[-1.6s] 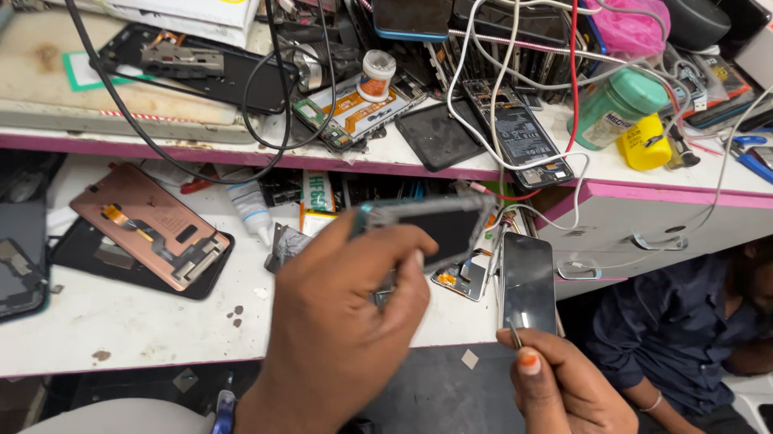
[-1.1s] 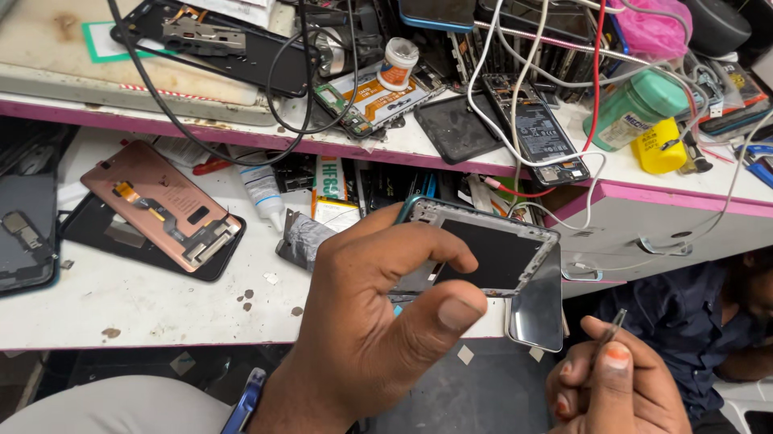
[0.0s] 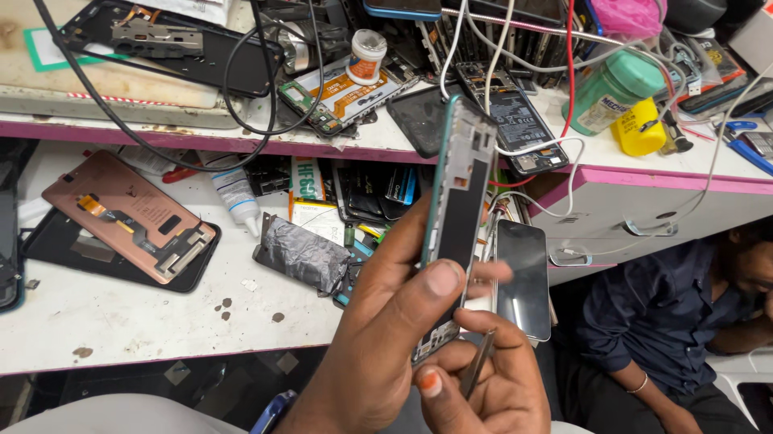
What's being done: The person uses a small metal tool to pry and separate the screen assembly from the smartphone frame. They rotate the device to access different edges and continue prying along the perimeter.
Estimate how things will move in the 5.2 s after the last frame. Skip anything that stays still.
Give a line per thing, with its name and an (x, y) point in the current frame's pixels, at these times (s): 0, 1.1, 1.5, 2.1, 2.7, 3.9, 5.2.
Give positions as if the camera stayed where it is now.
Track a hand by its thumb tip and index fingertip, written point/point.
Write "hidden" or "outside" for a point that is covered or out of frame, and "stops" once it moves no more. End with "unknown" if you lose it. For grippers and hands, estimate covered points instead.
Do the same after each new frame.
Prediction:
teal smartphone frame: (457, 223) (431, 210) (449, 211) (483, 236) (483, 235) (447, 222) (450, 225)
small metal pry tool: (478, 362) (452, 371) (442, 371) (427, 363) stops
left hand: (448, 261)/(468, 197) (383, 217)/(465, 185) (398, 234)/(474, 197) (441, 254)/(503, 230) (431, 246)/(507, 235) (397, 221)/(483, 216) (398, 225)/(475, 207)
right hand: (431, 374)/(465, 316) (439, 374)/(463, 352) (429, 367)/(442, 351) (423, 365)/(432, 354) (430, 368)/(438, 363) (431, 367)/(450, 360) (423, 369)/(441, 360)

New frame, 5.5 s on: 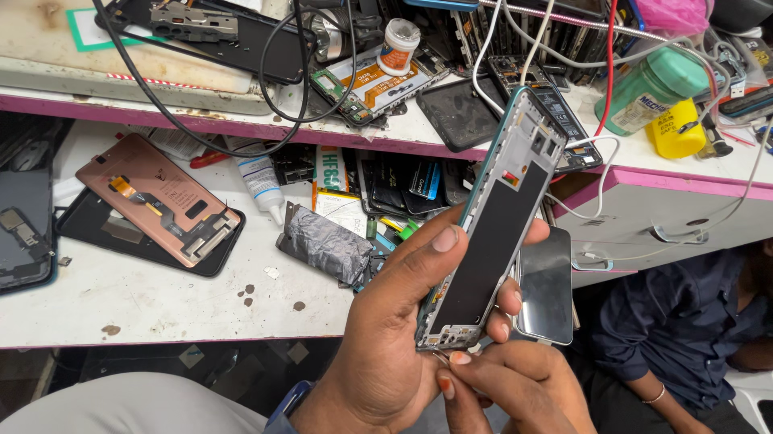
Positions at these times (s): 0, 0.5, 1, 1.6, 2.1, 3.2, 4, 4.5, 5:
teal smartphone frame: (492, 222) (502, 227) (499, 225) (506, 228) (498, 223) (524, 242) (492, 225) (453, 214) (448, 210)
small metal pry tool: (452, 365) (444, 366) (447, 365) (448, 364) (454, 371) (442, 367) (457, 376) (469, 378) (482, 380)
left hand: (445, 220)/(525, 218) (455, 230)/(535, 233) (450, 229)/(529, 224) (460, 237)/(523, 216) (456, 226)/(526, 213) (482, 247)/(555, 250) (440, 221)/(518, 209) (398, 211)/(489, 196) (395, 206)/(479, 193)
right hand: (444, 373)/(463, 363) (439, 377)/(458, 365) (440, 371)/(460, 358) (445, 369)/(463, 361) (451, 370)/(467, 364) (443, 369)/(453, 360) (453, 377)/(470, 368) (466, 374)/(481, 362) (486, 379)/(488, 371)

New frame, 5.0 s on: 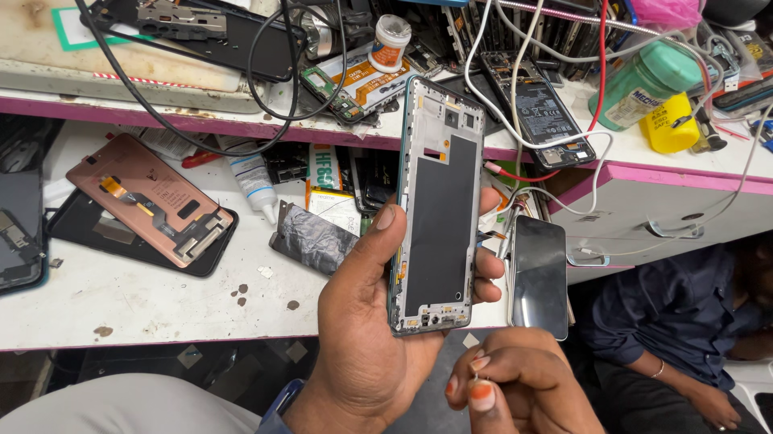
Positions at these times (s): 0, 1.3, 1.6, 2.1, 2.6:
teal smartphone frame: (437, 207) (429, 191) (434, 184) (435, 198) (454, 200)
small metal pry tool: (476, 379) (461, 352) (455, 365) (441, 366) (438, 364)
left hand: (383, 204)/(469, 190) (373, 206)/(459, 171) (383, 212)/(465, 177) (396, 252)/(491, 203) (401, 295)/(494, 202)
right hand: (479, 377)/(482, 369) (458, 372)/(473, 346) (453, 385)/(452, 368) (445, 379)/(438, 374) (442, 379)/(438, 377)

